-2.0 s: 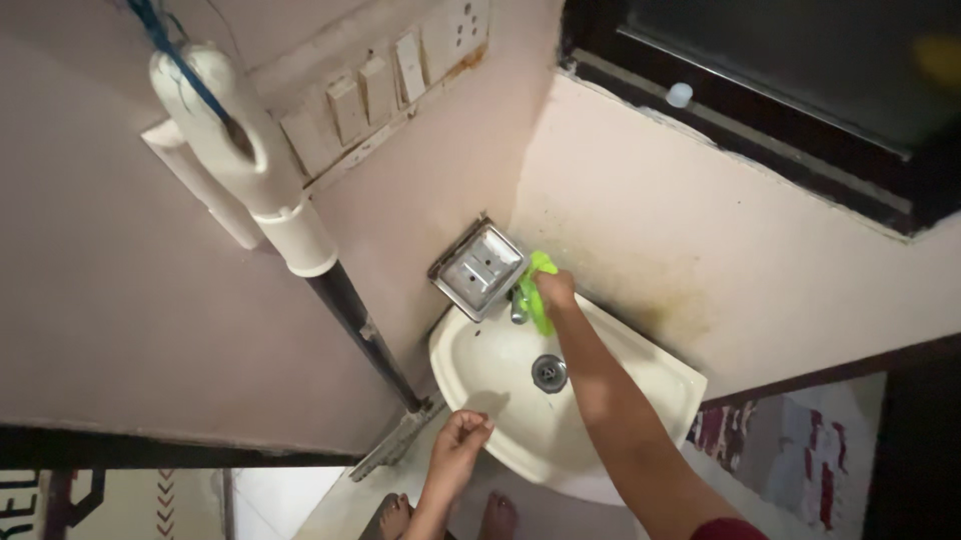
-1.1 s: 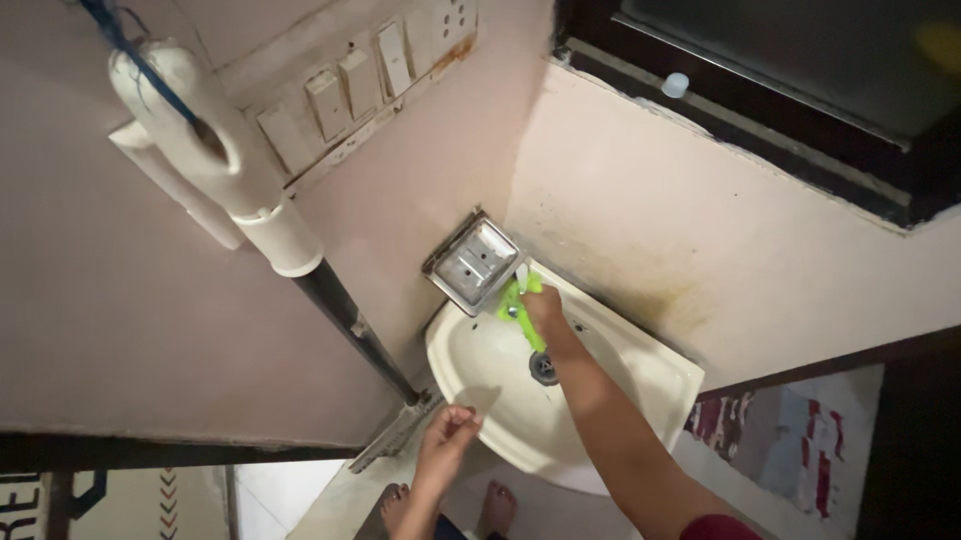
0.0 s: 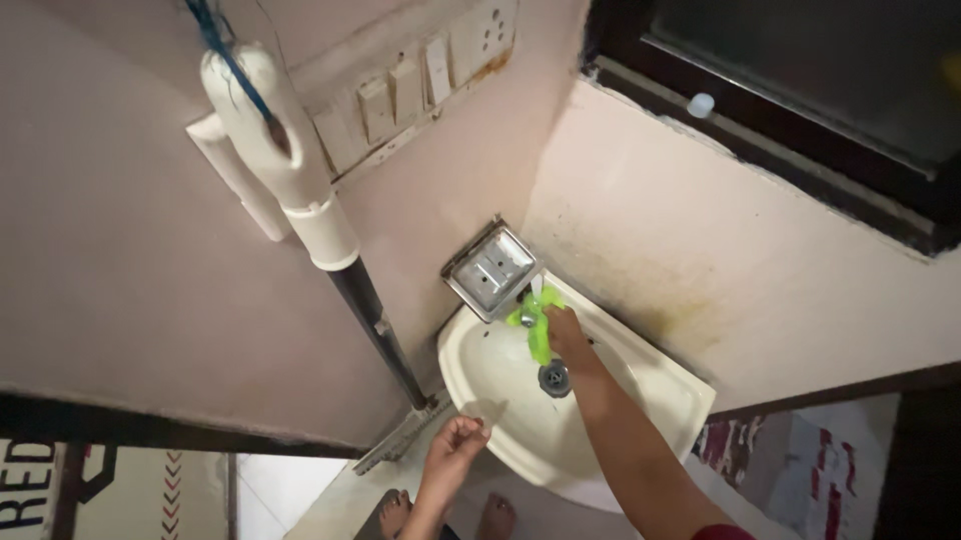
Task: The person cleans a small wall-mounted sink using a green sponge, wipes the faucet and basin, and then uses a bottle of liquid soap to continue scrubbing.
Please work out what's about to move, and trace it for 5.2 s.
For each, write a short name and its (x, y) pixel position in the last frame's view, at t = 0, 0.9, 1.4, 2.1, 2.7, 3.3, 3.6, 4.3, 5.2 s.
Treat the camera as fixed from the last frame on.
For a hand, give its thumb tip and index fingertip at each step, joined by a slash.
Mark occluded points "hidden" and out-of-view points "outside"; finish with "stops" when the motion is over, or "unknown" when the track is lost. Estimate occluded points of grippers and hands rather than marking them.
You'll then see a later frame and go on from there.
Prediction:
green cleaning cloth (sponge): (536, 321) (558, 336) (559, 267) (529, 243) (523, 244) (528, 270) (510, 242) (550, 277) (576, 305)
left hand: (484, 430)/(480, 432) (480, 419)/(474, 416) (469, 416)/(464, 414) (464, 412)/(460, 410) (469, 416)/(462, 412) (465, 417)/(460, 411) (475, 419)/(467, 415) (501, 428)/(495, 425) (510, 429)/(503, 428)
right hand: (541, 304)/(530, 301) (561, 329)/(567, 328) (560, 266)/(566, 249) (538, 266)/(533, 243) (524, 276)/(515, 270) (540, 289)/(535, 289) (517, 251)/(501, 262) (559, 286)/(560, 285) (598, 327)/(595, 326)

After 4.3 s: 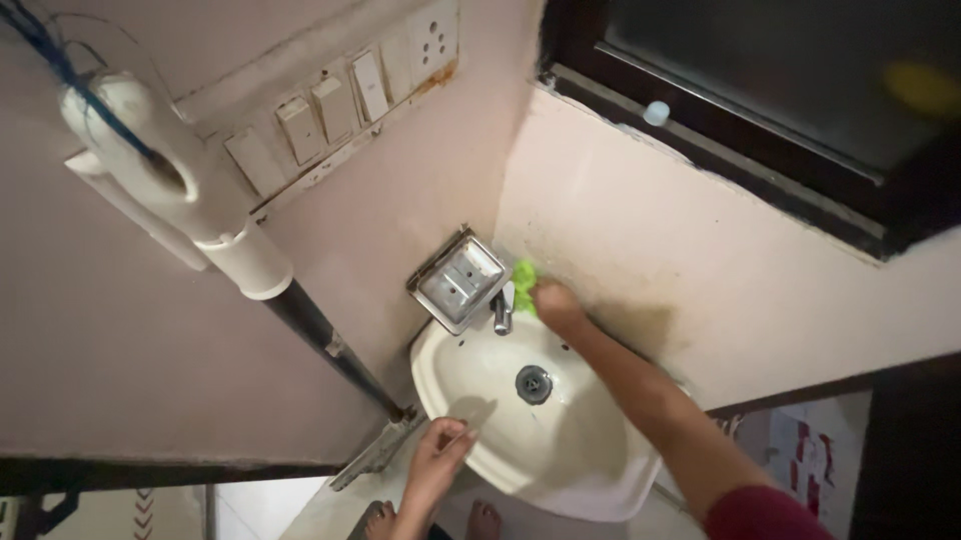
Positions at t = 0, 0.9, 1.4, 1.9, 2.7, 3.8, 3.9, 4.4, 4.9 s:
green cleaning cloth (sponge): (524, 283) (549, 312) (582, 339) (621, 387) (525, 364) (484, 351) (509, 354) (531, 365) (511, 357)
left hand: (470, 437)/(464, 433) (478, 438)/(471, 437) (478, 444)/(474, 445) (477, 443)/(472, 440) (422, 458)/(420, 459) (451, 430)/(449, 430) stops
right hand: (533, 293)/(533, 292) (571, 333)/(568, 332) (606, 367)/(597, 358) (639, 417)/(634, 414) (508, 392)/(510, 371) (522, 356)/(508, 345) (538, 366)/(520, 353) (538, 377)/(534, 363) (531, 370)/(515, 356)

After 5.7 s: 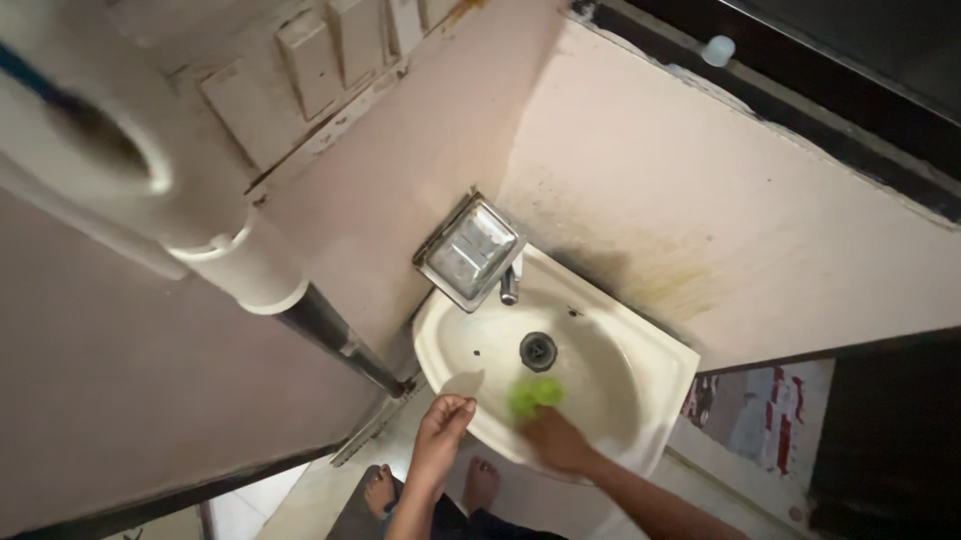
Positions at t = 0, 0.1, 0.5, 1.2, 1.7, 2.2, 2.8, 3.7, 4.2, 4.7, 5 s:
green cleaning cloth (sponge): (533, 396) (496, 382) (565, 418) (588, 390) (498, 328) (466, 330) (470, 326) (455, 324) (439, 321) (441, 378) (431, 406)
left hand: (469, 405)/(471, 409) (476, 404)/(477, 408) (493, 406)/(491, 411) (505, 412)/(503, 417) (468, 416)/(468, 422) (444, 422)/(444, 427) (436, 438)/(435, 443) (410, 449)/(410, 454) (409, 460)/(407, 464) (405, 490)/(405, 495) (404, 509)/(403, 513)
right hand: (525, 418)/(526, 404) (490, 411)/(495, 401) (563, 433)/(573, 438) (598, 412)/(593, 405) (520, 350)/(491, 329) (491, 332)/(467, 327) (495, 342)/(472, 327) (462, 297)/(461, 291) (456, 325)/(454, 314) (435, 400)/(450, 379) (438, 443)/(431, 419)

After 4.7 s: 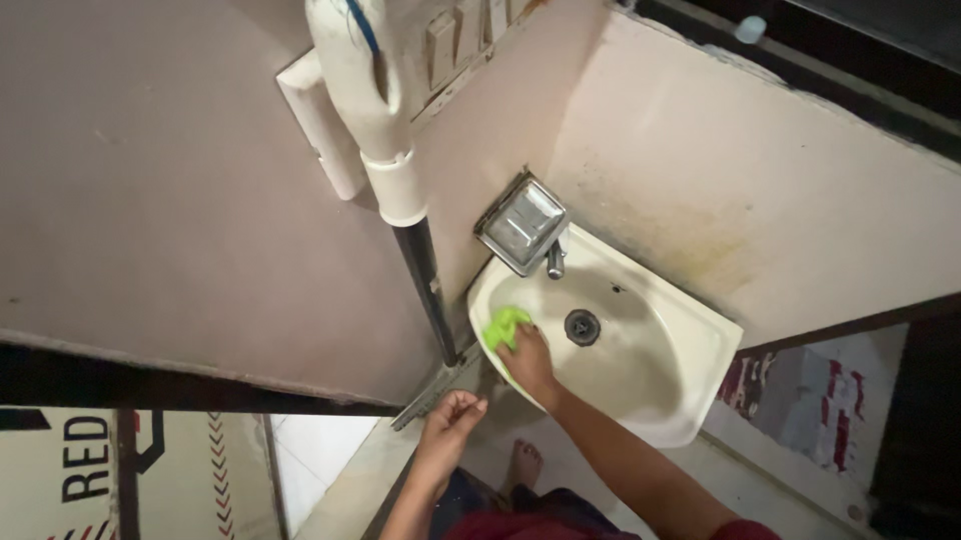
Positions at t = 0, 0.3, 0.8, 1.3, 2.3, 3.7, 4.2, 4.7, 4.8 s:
green cleaning cloth (sponge): (505, 326) (494, 351) (514, 342) (507, 328) (619, 417) (707, 454) (727, 406) (775, 336) (750, 330)
left hand: (482, 405)/(481, 410) (481, 420)/(479, 424) (458, 454)/(458, 455) (454, 469)/(454, 469) (458, 479)/(462, 484) (515, 469)/(514, 472) (545, 433)/(544, 438) (575, 377)/(571, 382) (569, 371)/(566, 374)
right hand: (499, 345)/(512, 328) (502, 381)/(496, 360) (502, 376)/(505, 368) (486, 368)/(481, 357) (600, 425)/(587, 405) (702, 428)/(702, 442) (719, 390)/(722, 396) (730, 332)/(738, 346) (704, 332)/(720, 331)

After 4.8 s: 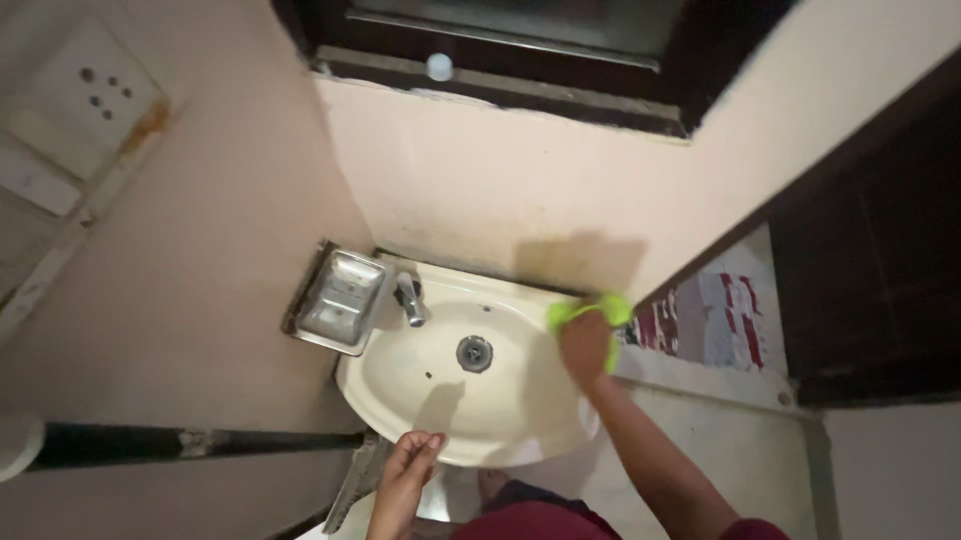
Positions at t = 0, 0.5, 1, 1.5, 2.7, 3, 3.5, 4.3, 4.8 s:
green cleaning cloth (sponge): (589, 318) (448, 269) (520, 354) (450, 373) (477, 342) (457, 344) stops
chrome faucet lever: (405, 283) (405, 283) (405, 283) (425, 274) (431, 254) stops
left hand: (435, 440)/(437, 443) (431, 441)/(432, 446) (428, 432)/(433, 436) (431, 294)/(437, 301) (452, 344)/(457, 340) (424, 363)/(429, 357) (431, 312)/(436, 309) (426, 328)/(434, 334) (444, 306)/(443, 301)
right hand: (566, 324)/(580, 316) (465, 306)/(462, 300) (541, 377)/(538, 371) (478, 379)/(467, 378) (485, 350)/(487, 338) (438, 318)/(431, 308) (432, 319)/(432, 314) (432, 306)/(428, 303) (440, 307)/(438, 307)

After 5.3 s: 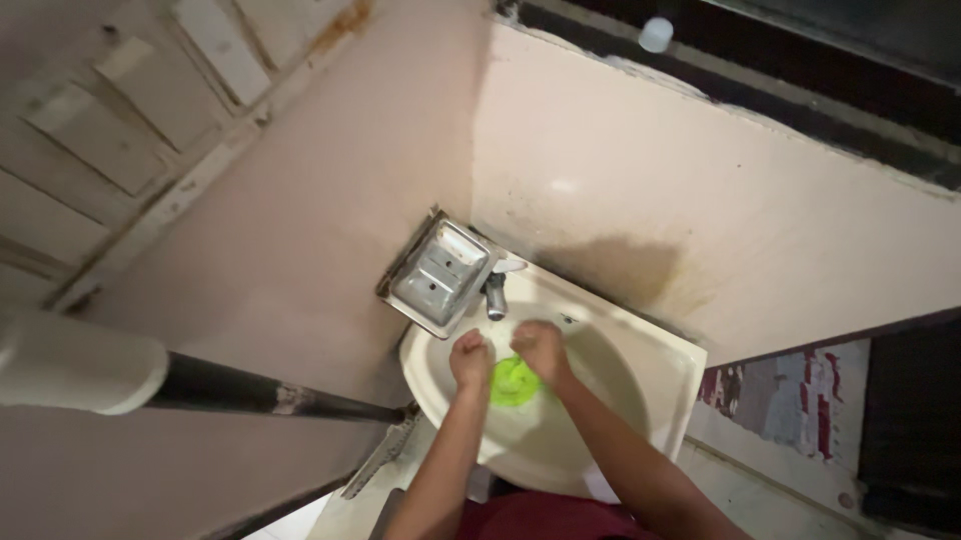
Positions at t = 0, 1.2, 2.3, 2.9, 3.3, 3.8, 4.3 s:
green cleaning cloth (sponge): (514, 381) (470, 319) (452, 378) (475, 358) (498, 349) (524, 348) (611, 447)
left hand: (482, 336)/(478, 327) (405, 372)/(403, 368) (409, 375)/(404, 369) (413, 376)/(411, 372) (441, 374)/(442, 370) (476, 382)/(475, 378) (482, 377)/(480, 371)
right hand: (510, 350)/(511, 335) (474, 315)/(515, 315) (462, 358)/(449, 334) (485, 343)/(460, 335) (516, 334)/(496, 306) (540, 334)/(518, 307) (627, 434)/(615, 403)

